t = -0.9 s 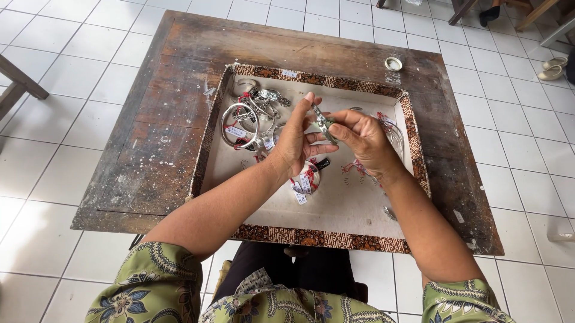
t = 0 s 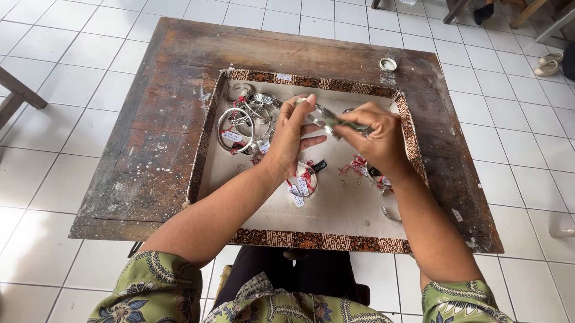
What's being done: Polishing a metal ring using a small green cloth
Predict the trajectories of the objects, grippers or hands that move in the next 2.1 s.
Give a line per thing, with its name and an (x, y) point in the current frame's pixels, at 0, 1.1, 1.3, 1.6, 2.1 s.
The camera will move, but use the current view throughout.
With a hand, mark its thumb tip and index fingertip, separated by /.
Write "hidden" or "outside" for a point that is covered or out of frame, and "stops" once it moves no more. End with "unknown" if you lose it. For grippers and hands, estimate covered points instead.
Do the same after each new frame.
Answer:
small green polishing cloth: (343, 125) (335, 128) (332, 128) (326, 123) (337, 130)
right hand: (336, 124)/(337, 119) (344, 115)/(339, 107) (340, 118)/(343, 108) (332, 128)/(325, 109) (335, 121)/(335, 128)

